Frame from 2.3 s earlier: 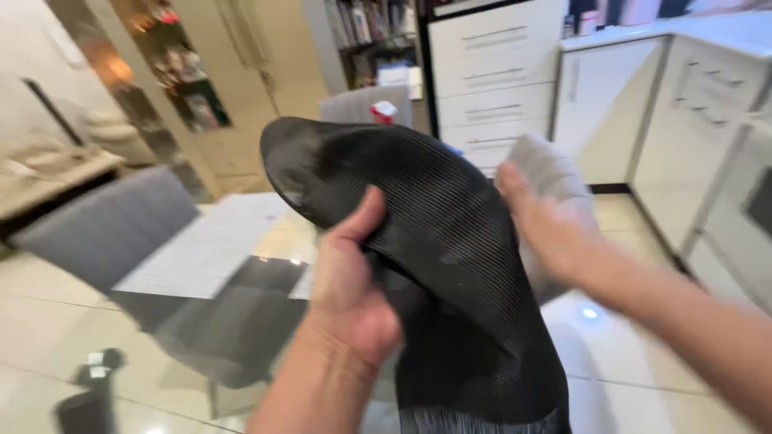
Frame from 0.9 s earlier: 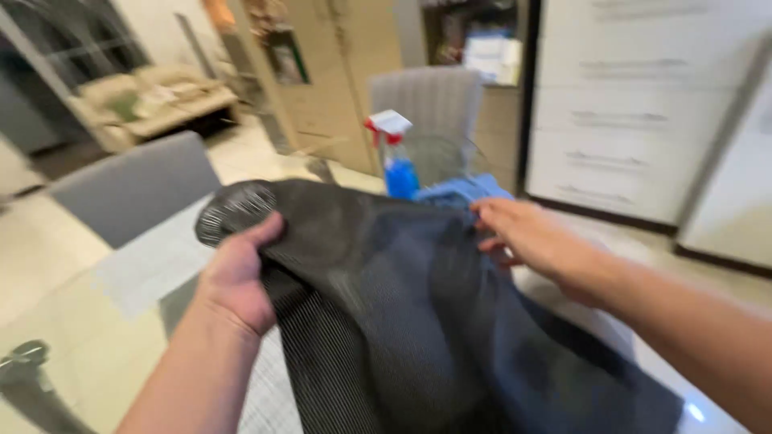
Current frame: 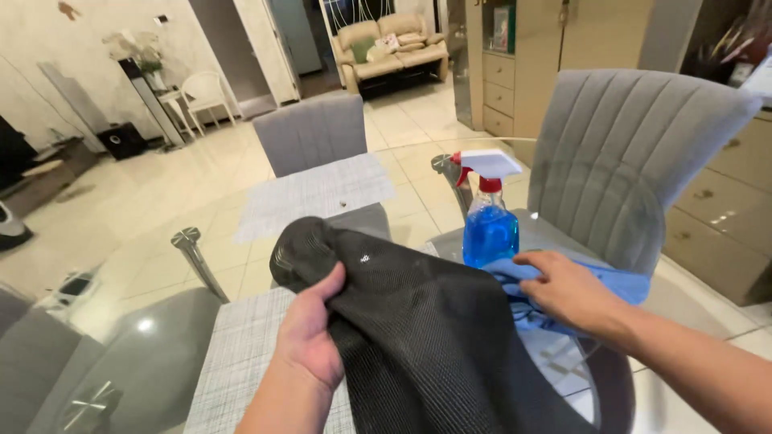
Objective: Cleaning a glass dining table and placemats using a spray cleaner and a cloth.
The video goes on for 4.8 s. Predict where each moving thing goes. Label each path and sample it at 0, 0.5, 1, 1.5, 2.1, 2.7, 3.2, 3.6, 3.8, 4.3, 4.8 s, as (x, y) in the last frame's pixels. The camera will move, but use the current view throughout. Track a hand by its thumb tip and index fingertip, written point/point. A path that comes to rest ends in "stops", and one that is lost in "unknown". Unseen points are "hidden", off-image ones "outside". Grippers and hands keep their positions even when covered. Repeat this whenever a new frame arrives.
black woven placemat: (422, 338) (414, 303) (408, 289) (399, 288) (364, 301) (344, 319) (390, 301) (359, 323) (373, 319) (382, 291) (298, 335)
blue cloth: (561, 293) (527, 305) (483, 211) (461, 250) (452, 279) (403, 277) (459, 274) (419, 289) (437, 283) (482, 290) (493, 318)
left hand: (341, 264)/(372, 260) (350, 240)/(372, 247) (363, 238)/(384, 239) (340, 236)/(378, 227) (305, 259)/(339, 244) (297, 253)/(341, 248) (330, 257)/(369, 243) (313, 262)/(350, 255) (317, 264)/(360, 250) (297, 246)/(329, 234) (128, 313)/(182, 271)
right hand: (527, 280)/(519, 255) (515, 307)/(499, 253) (486, 153)/(474, 175) (430, 218)/(415, 190) (427, 246)/(384, 222) (381, 293)/(352, 270) (390, 216)/(387, 202) (376, 276)/(361, 256) (380, 249)/(365, 228) (459, 272)/(433, 248) (359, 276)/(369, 315)

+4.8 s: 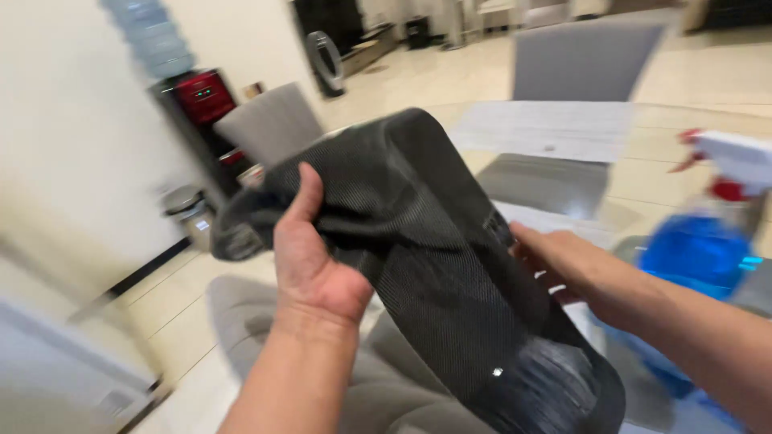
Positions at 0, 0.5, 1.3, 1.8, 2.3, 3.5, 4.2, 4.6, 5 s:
black woven placemat: (422, 247) (42, 370) hidden hidden hidden hidden hidden hidden hidden
left hand: (310, 162)/(352, 148) outside unknown
right hand: (512, 231)/(505, 274) (97, 272)/(135, 305) outside unknown

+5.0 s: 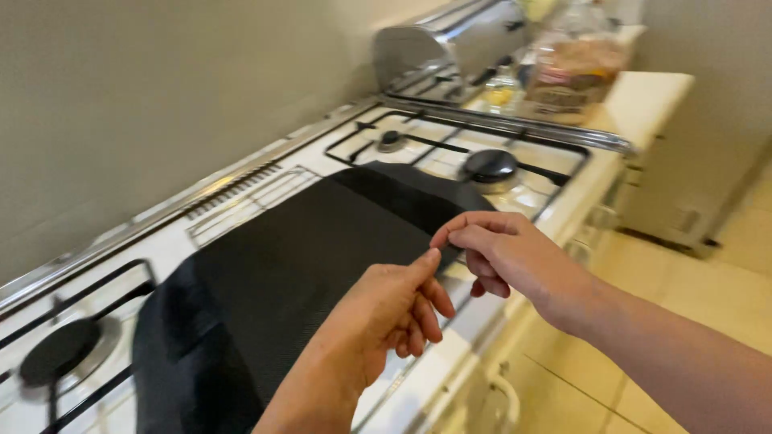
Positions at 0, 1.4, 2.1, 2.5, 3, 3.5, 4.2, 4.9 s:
light grey woven placemat: hidden hidden hidden hidden hidden outside (233, 222) (302, 318)

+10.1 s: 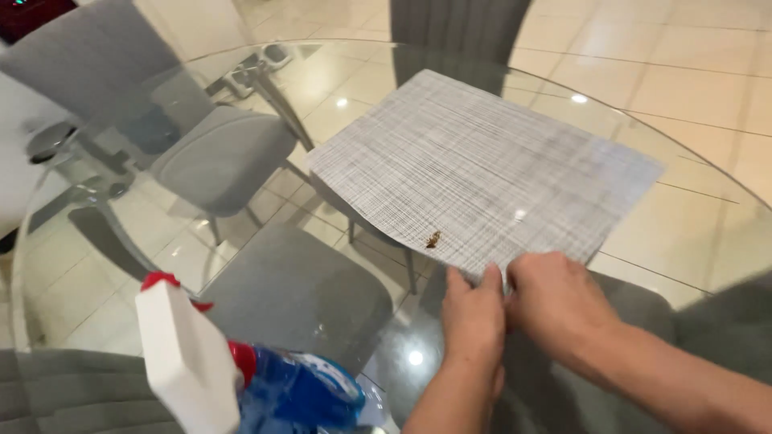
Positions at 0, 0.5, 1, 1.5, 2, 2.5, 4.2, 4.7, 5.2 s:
blue cloth: outside outside outside outside (227, 417) outside hidden hidden hidden
spray bottle of blue cleaner: (265, 374) (265, 374) (265, 374) (265, 374) (269, 385) (217, 388) hidden outside outside
light grey woven placemat: (482, 175) (563, 267) (542, 348) outside stops
left hand: (487, 260)/(458, 261) (467, 378)/(473, 333) outside/(414, 389) outside outside outside outside/(709, 425) unknown
right hand: (503, 295)/(518, 295) (482, 415)/(485, 412) (488, 380)/(487, 353) outside outside/(325, 406) (260, 431)/(283, 391) unknown

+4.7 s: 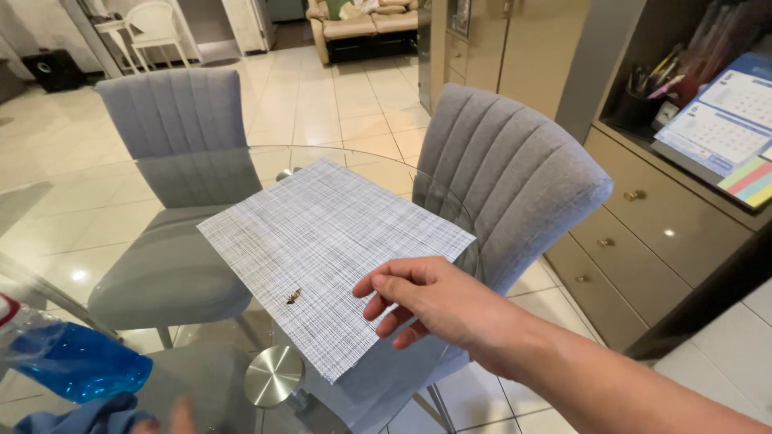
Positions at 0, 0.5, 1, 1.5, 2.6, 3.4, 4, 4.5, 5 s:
blue cloth: (84, 418) (133, 388) (174, 361) (191, 394) (379, 287) (386, 314) (383, 313) (384, 321) (393, 327)
right hand: (377, 281)/(358, 301) (370, 272)/(354, 290) (301, 291)/(300, 248) (163, 266)/(132, 279) (274, 224)/(279, 214) (300, 255)/(287, 256) (306, 320)/(267, 318) (307, 328)/(274, 319) (323, 331)/(301, 329)

